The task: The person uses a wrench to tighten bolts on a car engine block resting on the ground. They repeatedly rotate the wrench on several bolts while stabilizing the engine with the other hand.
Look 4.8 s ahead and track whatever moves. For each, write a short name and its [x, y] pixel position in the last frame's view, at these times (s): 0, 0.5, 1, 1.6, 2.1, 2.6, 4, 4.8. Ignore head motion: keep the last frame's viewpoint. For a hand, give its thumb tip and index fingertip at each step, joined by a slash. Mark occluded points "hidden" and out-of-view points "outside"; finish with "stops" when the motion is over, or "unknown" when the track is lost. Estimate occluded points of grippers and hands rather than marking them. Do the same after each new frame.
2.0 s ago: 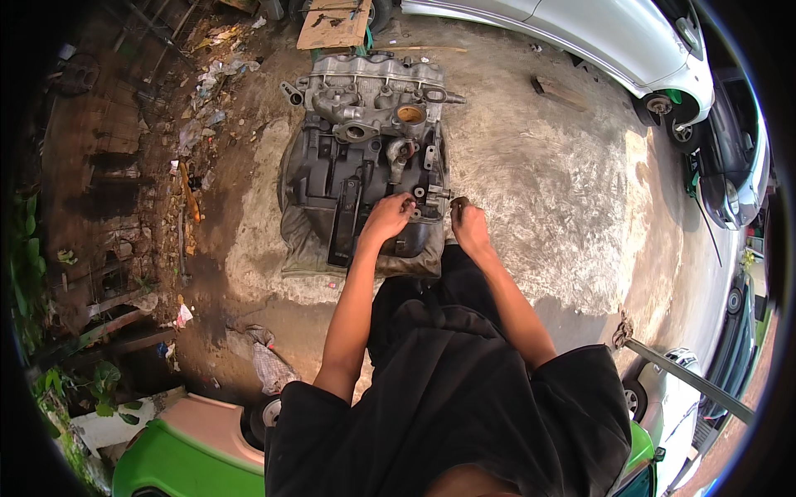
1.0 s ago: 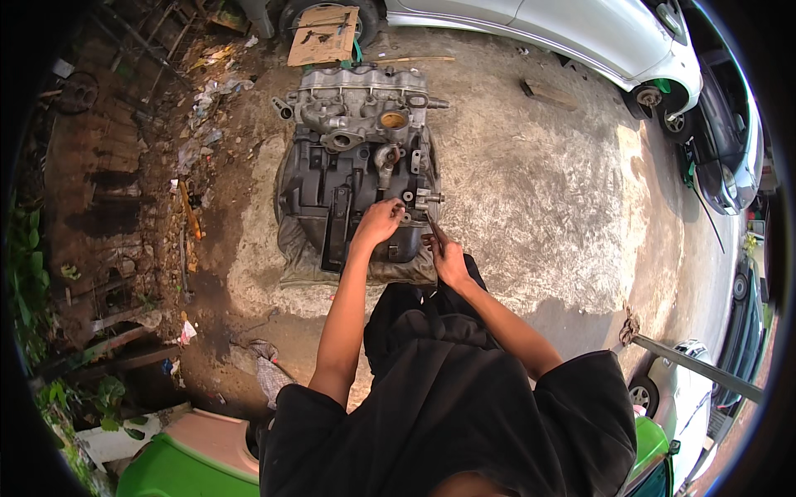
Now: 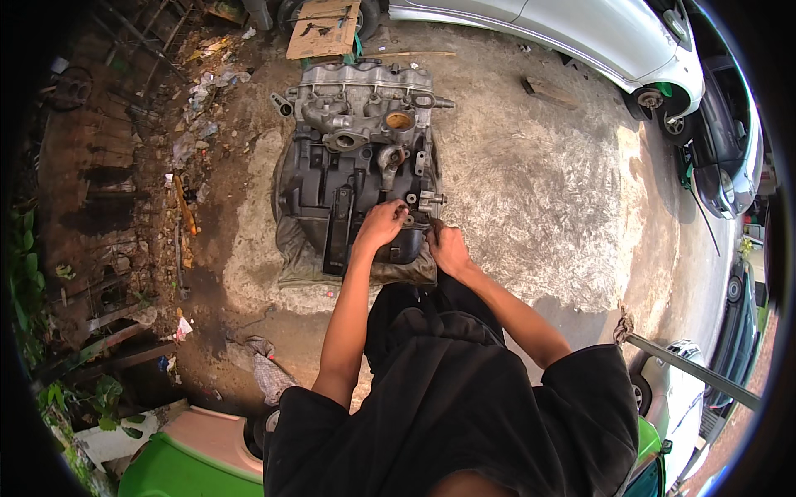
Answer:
metal wrench: [434, 225] [441, 209] [441, 224] [435, 228] [436, 219] [450, 207] [434, 220] [444, 214]
right hand: [429, 231]/[432, 228] [437, 212]/[443, 217] [443, 230]/[440, 220] [435, 237]/[434, 224] [431, 219]/[435, 221] [450, 209]/[448, 214] [429, 228]/[429, 224] [439, 214]/[440, 215]

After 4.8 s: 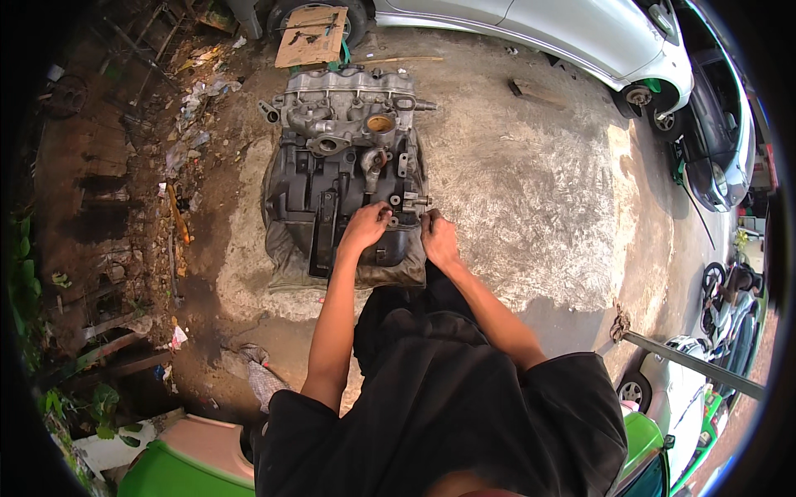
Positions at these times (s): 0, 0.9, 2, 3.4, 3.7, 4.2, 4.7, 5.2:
metal wrench: [429, 215] [422, 231] [413, 234] [422, 220] [420, 225] [420, 229] stops
left hand: [391, 212]/[387, 209] [392, 213]/[387, 209] [374, 237]/[369, 222] [380, 241]/[376, 232] stops
right hand: [425, 216]/[425, 216] [427, 250]/[422, 226] [412, 251]/[411, 232] [423, 225]/[421, 215] [419, 234]/[417, 219] [419, 233]/[417, 223] [414, 241]/[416, 226] [413, 244]/[414, 227]

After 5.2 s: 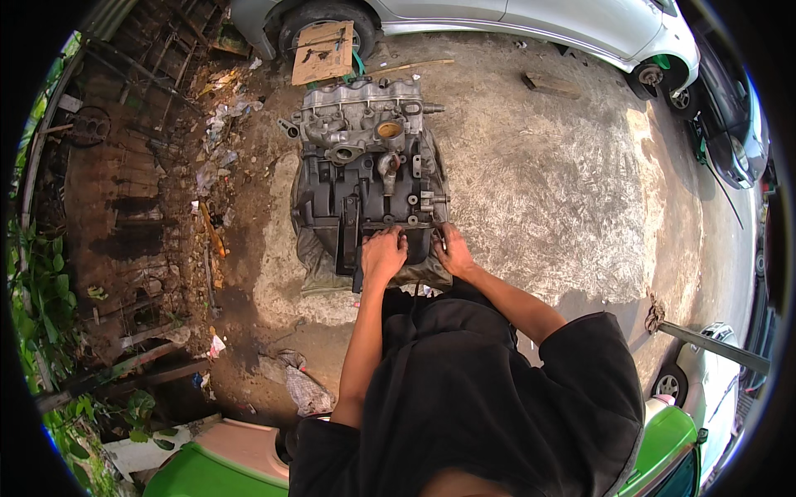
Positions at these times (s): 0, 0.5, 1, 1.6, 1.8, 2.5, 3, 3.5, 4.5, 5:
metal wrench: [438, 229] [436, 207] [446, 210] [440, 223] [439, 224] [437, 227] [435, 208] [443, 219] [437, 229] [437, 221]
right hand: [435, 242]/[436, 225] [432, 214]/[437, 206] [444, 214]/[446, 207] [444, 234]/[439, 219] [442, 237]/[437, 220] [432, 246]/[434, 229] [432, 212]/[436, 207] [447, 224]/[443, 221] [438, 240]/[435, 233] [435, 223]/[434, 221]

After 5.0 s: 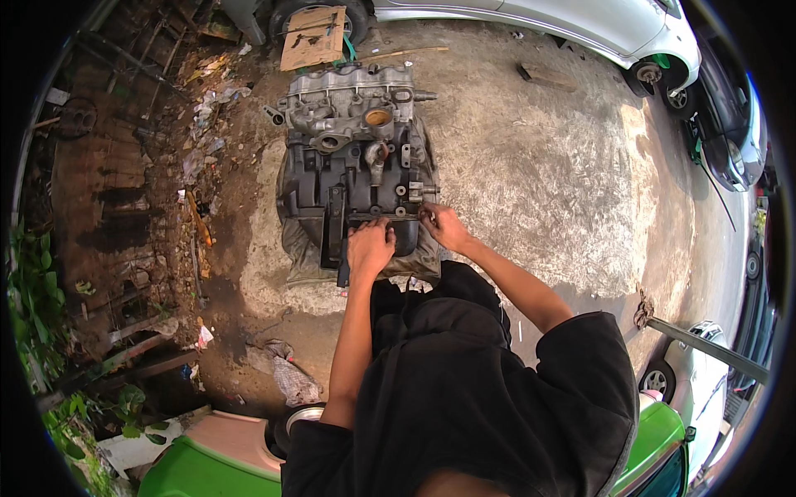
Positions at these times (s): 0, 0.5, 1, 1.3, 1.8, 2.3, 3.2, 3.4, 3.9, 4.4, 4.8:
metal wrench: [425, 212] [442, 190] [429, 217] [427, 221] [429, 205] [430, 199] [442, 197] [433, 214] [424, 222] stops
right hand: [424, 215]/[423, 213] [441, 187]/[441, 193] [432, 224]/[428, 221] [426, 228]/[425, 224] [422, 211]/[422, 208] [426, 198]/[426, 202] [448, 195]/[442, 201] [436, 219]/[432, 218] [424, 230]/[423, 224] [422, 235]/[420, 226] [423, 239]/[422, 227]

